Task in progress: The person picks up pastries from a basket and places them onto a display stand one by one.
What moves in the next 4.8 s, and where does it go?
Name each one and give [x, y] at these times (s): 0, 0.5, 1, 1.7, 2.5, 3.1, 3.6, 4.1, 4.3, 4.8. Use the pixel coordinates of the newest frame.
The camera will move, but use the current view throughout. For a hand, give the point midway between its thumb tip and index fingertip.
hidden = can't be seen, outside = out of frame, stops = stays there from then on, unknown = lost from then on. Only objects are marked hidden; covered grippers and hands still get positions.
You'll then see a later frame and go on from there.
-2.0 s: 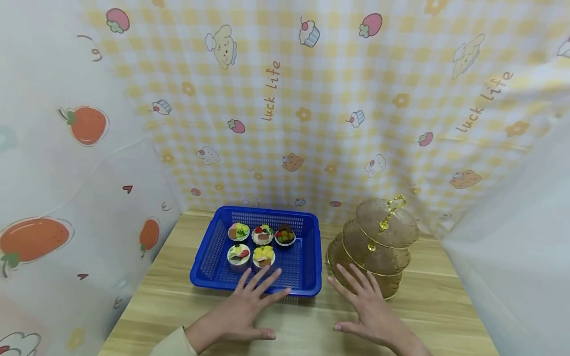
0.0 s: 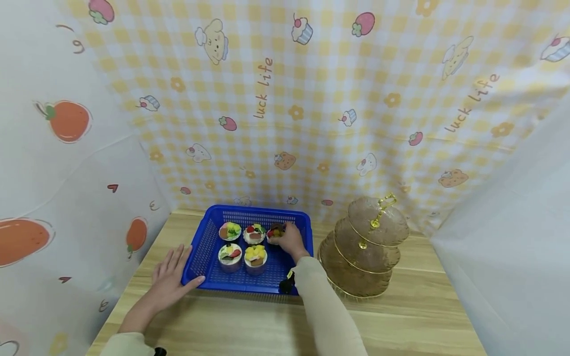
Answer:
chocolate cupcake with colorful fruit: [276, 234] [276, 234] [275, 233] [276, 223] [290, 229] [326, 234] [362, 230] [376, 224] [381, 223] [384, 226]
right hand: [272, 233] [272, 239] [271, 237] [271, 226] [286, 232] [326, 236] [364, 233] [378, 226] [382, 226] [386, 228]

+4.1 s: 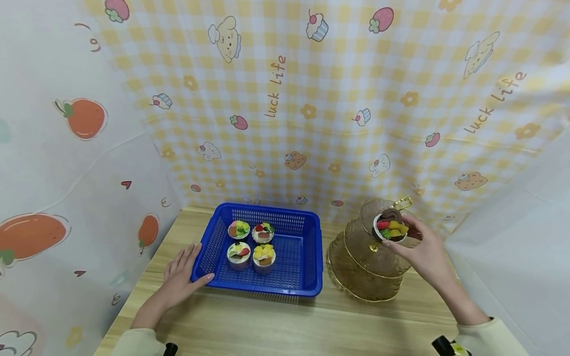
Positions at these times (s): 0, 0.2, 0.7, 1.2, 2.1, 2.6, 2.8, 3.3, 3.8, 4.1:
right hand: [391, 230] [396, 229] [399, 231] [398, 232] [399, 232] [406, 232] [412, 234] [369, 261] [313, 249] [293, 231]

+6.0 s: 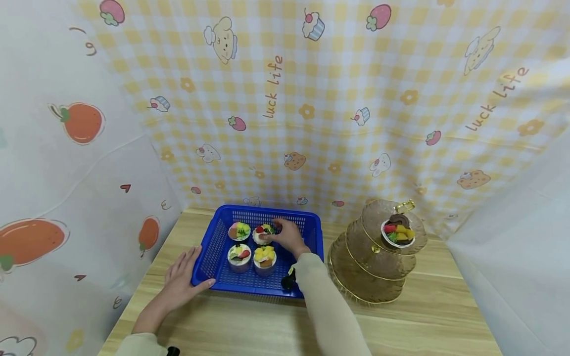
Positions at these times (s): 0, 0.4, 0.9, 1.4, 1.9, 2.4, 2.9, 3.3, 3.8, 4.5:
white cream cupcake with red berries: [264, 233] [264, 234] [263, 235] [263, 235] [263, 234] [264, 235] [265, 234] [266, 228] [266, 219] [279, 226]
right hand: [263, 230] [262, 234] [262, 236] [262, 237] [262, 237] [262, 237] [263, 236] [263, 229] [264, 221] [279, 229]

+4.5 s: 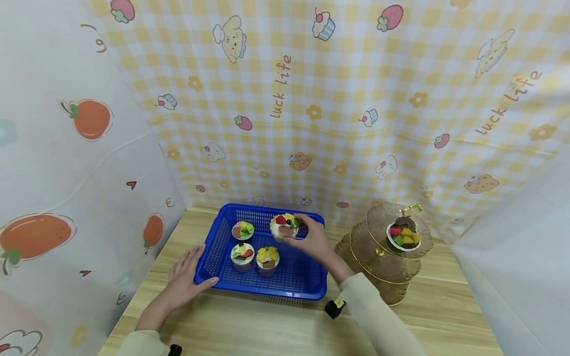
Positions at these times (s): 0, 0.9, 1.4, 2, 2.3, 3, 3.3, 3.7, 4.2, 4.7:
white cream cupcake with red berries: [284, 226] [351, 252] [367, 257] [377, 256] stops
right hand: [283, 229] [353, 258] [371, 265] [379, 267] [378, 268] [387, 274] [362, 294] [313, 266] [266, 226] [245, 222]

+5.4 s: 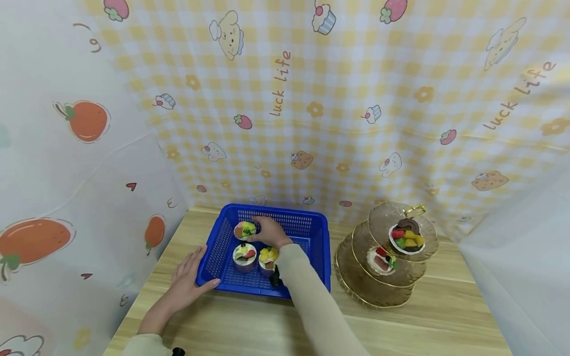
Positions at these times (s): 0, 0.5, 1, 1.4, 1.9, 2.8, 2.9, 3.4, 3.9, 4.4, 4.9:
pink cupcake with yellow and green toppings: [245, 230] [245, 231] [244, 231] [244, 231] [244, 231] [259, 226] [264, 230] [314, 267] [386, 299] [429, 294] [423, 277]
right hand: [245, 230] [244, 233] [244, 236] [242, 235] [242, 235] [259, 231] [264, 234] [317, 273] [388, 307] [437, 301] [429, 281]

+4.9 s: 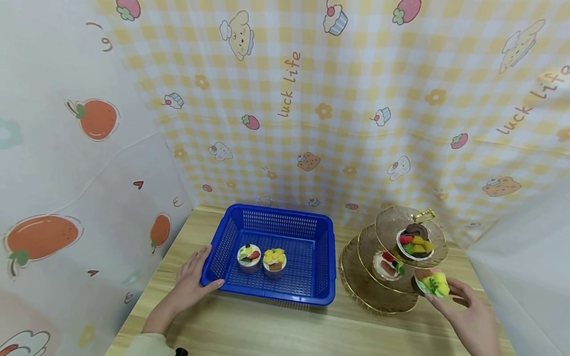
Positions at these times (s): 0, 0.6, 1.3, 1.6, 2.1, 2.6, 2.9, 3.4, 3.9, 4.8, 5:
pink cupcake with yellow and green toppings: [431, 284] [418, 271] stops
right hand: [437, 287] [427, 275] [425, 276] [423, 275] [427, 274] [389, 301] [336, 285] [279, 246] [249, 241] [246, 256] [246, 257]

